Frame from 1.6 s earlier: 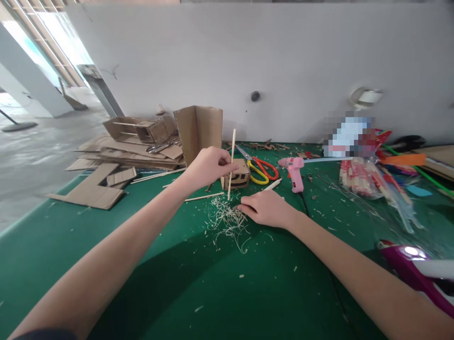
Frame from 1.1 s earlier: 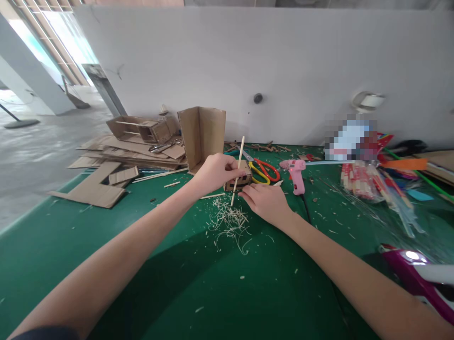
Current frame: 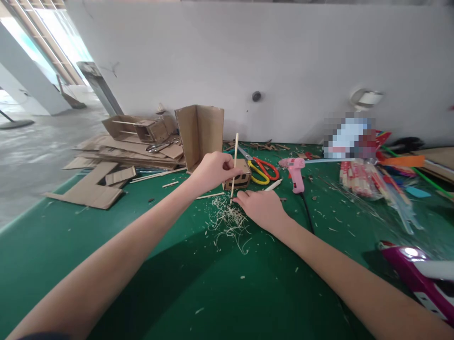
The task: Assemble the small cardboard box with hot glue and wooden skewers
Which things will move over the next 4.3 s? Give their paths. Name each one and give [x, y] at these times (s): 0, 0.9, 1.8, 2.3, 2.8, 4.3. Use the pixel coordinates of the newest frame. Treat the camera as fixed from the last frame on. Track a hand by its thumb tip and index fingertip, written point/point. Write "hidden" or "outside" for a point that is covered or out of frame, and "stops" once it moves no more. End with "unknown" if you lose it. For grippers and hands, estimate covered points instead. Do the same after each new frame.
wooden skewer: [234, 168] [263, 168] [234, 175] [236, 177] stops
thin metal cutter blade: [233, 199] hidden [243, 193] [241, 185] [239, 195] [239, 194]
left hand: [241, 171]/[230, 176] [245, 173]/[244, 182] [232, 151]/[234, 142] [240, 160]/[246, 152] [240, 160]/[247, 149] [240, 164]/[248, 152]
right hand: [236, 198]/[244, 200] [283, 153]/[276, 168] [240, 195]/[245, 202] [243, 186]/[246, 189] [241, 196]/[247, 199] [239, 195]/[246, 198]

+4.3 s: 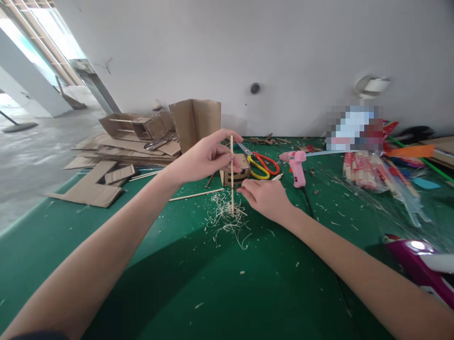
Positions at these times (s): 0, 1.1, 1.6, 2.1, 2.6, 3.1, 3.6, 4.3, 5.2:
thin metal cutter blade: [237, 190] [232, 203] [233, 205] [236, 192] [238, 194] [237, 196] [236, 193] [234, 193] [233, 197]
left hand: [235, 158]/[243, 144] [233, 158]/[242, 146] [235, 158]/[243, 146] [234, 159]/[243, 143] [242, 175]/[242, 176] [240, 175]/[238, 177] [239, 174]/[238, 177] [240, 173]/[236, 174] [239, 175]/[235, 175]
right hand: [237, 191]/[244, 193] [235, 198]/[246, 201] [236, 203]/[247, 205] [237, 193]/[248, 196] [240, 193]/[247, 194] [238, 196]/[246, 198] [238, 192]/[246, 193] [236, 192]/[244, 194] [234, 197]/[244, 199]

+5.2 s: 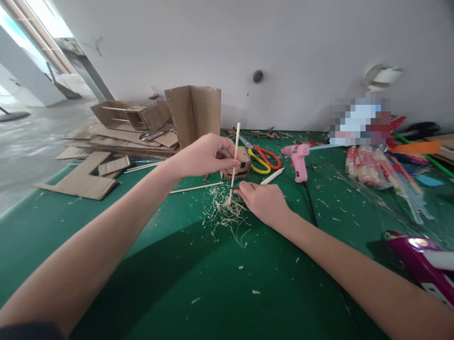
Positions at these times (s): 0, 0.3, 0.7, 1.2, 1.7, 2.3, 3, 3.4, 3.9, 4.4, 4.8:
thin metal cutter blade: [233, 191] [232, 197] [230, 199] [231, 197] [231, 202] [230, 201] [230, 199] [230, 203] [234, 190] [232, 198] [229, 202]
right hand: [235, 191]/[244, 193] [233, 196]/[243, 196] [231, 198]/[241, 198] [233, 197]/[244, 198] [233, 200]/[243, 200] [232, 200]/[242, 200] [232, 200]/[243, 200] [232, 203]/[242, 201] [238, 190]/[239, 190] [233, 198]/[243, 199] [232, 201]/[242, 202]

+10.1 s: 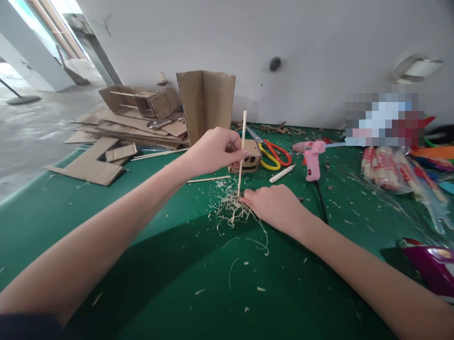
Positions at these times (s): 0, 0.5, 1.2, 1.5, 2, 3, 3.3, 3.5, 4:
wooden skewer: [241, 155] [242, 157] [244, 157] [243, 156] [242, 156] [252, 155] [273, 149] [278, 149] [273, 147]
tall open-sided cardboard box: [206, 106] [206, 106] [206, 106] [206, 106] [206, 106] [206, 106] [206, 106] [193, 111] [195, 113]
thin metal cutter blade: [240, 197] [241, 191] [240, 192] [240, 198] [241, 199] [290, 183] [309, 177] stops
left hand: [248, 156]/[238, 160] [251, 156]/[239, 161] [253, 158]/[245, 164] [252, 157]/[245, 164] [251, 158]/[247, 165] [262, 149]/[260, 158] [224, 114]/[222, 94] [195, 117]/[170, 85] [193, 128]/[182, 104]
right hand: [242, 197]/[252, 200] [243, 191]/[254, 193] [242, 191]/[251, 192] [242, 197]/[253, 200] [244, 199]/[255, 202] [248, 177]/[242, 168] [255, 164]/[249, 169] [257, 159]/[254, 161] [254, 163]/[250, 163]

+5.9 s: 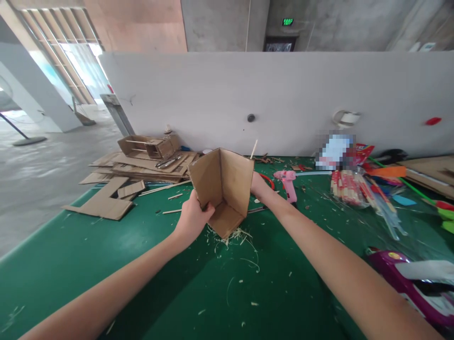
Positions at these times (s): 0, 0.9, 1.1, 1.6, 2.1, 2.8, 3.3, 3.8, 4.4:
wooden skewer: [253, 156] [234, 179] [223, 177] [224, 177] [225, 179] [222, 178] [231, 179] [234, 174] [291, 125]
tall open-sided cardboard box: [223, 191] [233, 179] stops
left hand: [210, 204]/[206, 197] [219, 199]/[214, 176] [224, 195]/[210, 161] [227, 163]/[230, 148] [222, 155]/[230, 152] [221, 155]/[226, 152] [217, 160]/[217, 149] [223, 162]/[224, 146] [192, 198]/[191, 145]
right hand: [238, 173]/[239, 172] [228, 196]/[224, 194] [227, 197]/[222, 198] [224, 197]/[221, 198] [224, 198]/[222, 199] [219, 197]/[218, 197] [228, 197]/[227, 197] [230, 193]/[228, 193] [253, 158]/[249, 153]

